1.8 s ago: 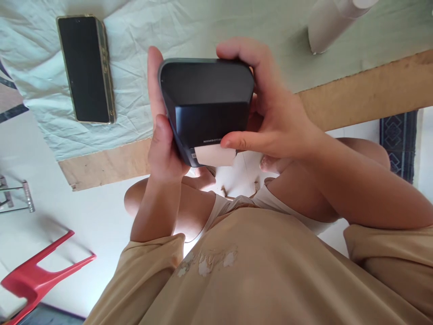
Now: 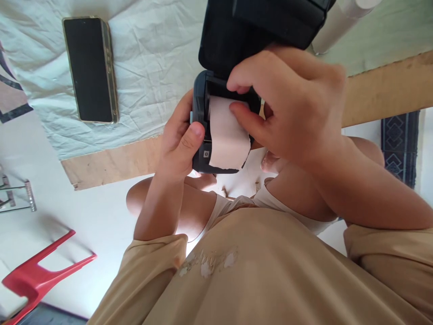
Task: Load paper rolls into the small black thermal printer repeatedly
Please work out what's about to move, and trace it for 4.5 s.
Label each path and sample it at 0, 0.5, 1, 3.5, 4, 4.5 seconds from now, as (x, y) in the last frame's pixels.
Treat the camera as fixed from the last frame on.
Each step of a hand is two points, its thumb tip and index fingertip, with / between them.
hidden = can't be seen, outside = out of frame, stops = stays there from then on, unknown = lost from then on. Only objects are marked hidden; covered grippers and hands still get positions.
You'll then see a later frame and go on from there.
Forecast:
small black thermal printer: (223, 116) (223, 117) (213, 108) (212, 113) (215, 109) (215, 105)
white paper roll with wide black core: (227, 122) (232, 118) hidden hidden (277, 65) (277, 65)
white paper roll with narrow core: (342, 23) (342, 23) hidden (218, 104) (217, 122) (219, 124)
left hand: (181, 129)/(208, 95) (181, 133)/(205, 95) (177, 110)/(193, 76) (167, 123)/(186, 78) (207, 131)/(193, 76) (213, 139)/(190, 73)
right hand: (241, 101)/(238, 93) (240, 129)/(223, 97) unknown

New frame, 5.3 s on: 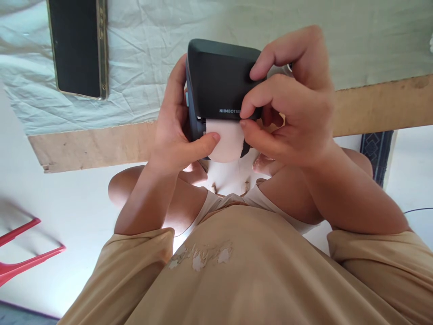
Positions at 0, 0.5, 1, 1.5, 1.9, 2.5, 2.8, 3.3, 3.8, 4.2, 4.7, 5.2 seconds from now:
white paper roll with narrow core: (225, 140) (225, 143) (218, 152) stops
left hand: (226, 132)/(212, 80) (224, 133)/(207, 61) (205, 122)/(205, 56) (206, 119)/(206, 52) (205, 117)/(209, 45) (189, 144)/(204, 37) (184, 166)/(195, 49) (188, 136)/(194, 58) (188, 137)/(190, 61) (185, 132)/(189, 63) (184, 141)/(193, 56) (186, 138)/(187, 61)
right hand: (253, 118)/(247, 113) (242, 121)/(229, 83) (230, 136)/(229, 44) (234, 134)/(226, 47) (233, 130)/(230, 47) (236, 133)/(230, 47) (229, 133)/(227, 48) (230, 136)/(230, 47) (230, 133)/(230, 48) (240, 136)/(228, 49) (245, 136)/(228, 48) (249, 135)/(229, 48)

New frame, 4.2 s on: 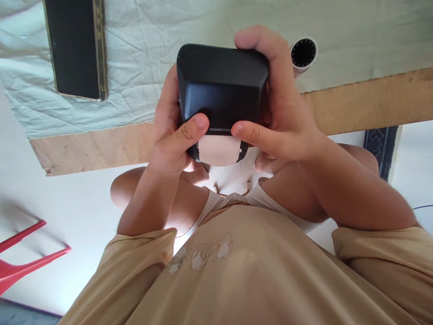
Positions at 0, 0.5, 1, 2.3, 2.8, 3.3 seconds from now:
left hand: (186, 131)/(188, 61) (184, 141)/(192, 53) (187, 138)/(186, 60) (156, 138)/(190, 73) (150, 86)/(204, 69) (165, 77)/(203, 61)
right hand: (242, 134)/(227, 44) (247, 134)/(227, 43) (252, 132)/(228, 43) (241, 150)/(219, 43) (240, 145)/(219, 43) (234, 128)/(227, 31)

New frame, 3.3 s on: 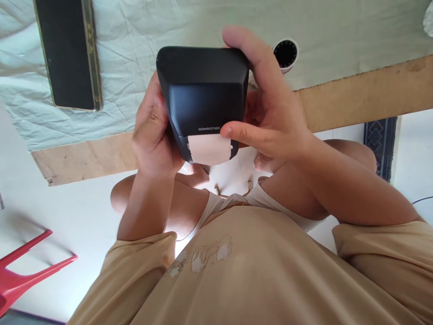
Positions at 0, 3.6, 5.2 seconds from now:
white paper roll with narrow core: (209, 149) (320, 43) (320, 43)
left hand: (152, 87)/(187, 68) (135, 96)/(187, 82) unknown

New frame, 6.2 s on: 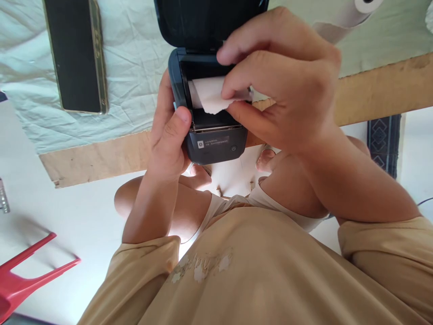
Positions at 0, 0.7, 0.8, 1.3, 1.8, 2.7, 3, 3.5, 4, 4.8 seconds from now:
small black thermal printer: (210, 107) (206, 104) (206, 104) (209, 102) (209, 89) (207, 99) stops
white paper roll with wide black core: (216, 93) (211, 112) (214, 115) (217, 115) (218, 122) (221, 146) stops
left hand: (166, 105)/(184, 75) (213, 126)/(191, 72) (212, 128)/(191, 71) (215, 134)/(196, 63) (215, 144)/(195, 82) (203, 126)/(193, 73) (200, 127)/(195, 71) (200, 126)/(197, 66) (201, 126)/(197, 66) (156, 118)/(189, 70)
right hand: (236, 91)/(221, 98) (226, 143)/(218, 134) (234, 118)/(212, 111) unknown

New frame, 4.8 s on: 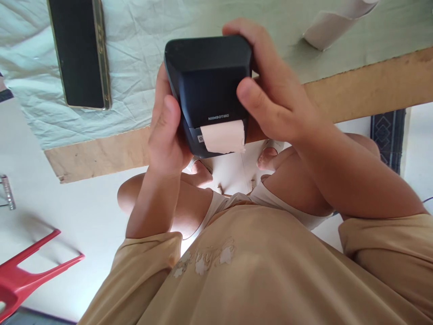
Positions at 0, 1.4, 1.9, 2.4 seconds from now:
small black thermal printer: (210, 92) (219, 99) (225, 107) (218, 99)
white paper roll with wide black core: (223, 136) (227, 104) (236, 111) (336, 35)
left hand: (159, 111)/(192, 63) (182, 101)/(204, 59) (193, 112)/(219, 68) unknown
right hand: (235, 82)/(216, 34) (262, 34)/(257, 65) (240, 123)/(228, 84) (315, 50)/(319, 18)

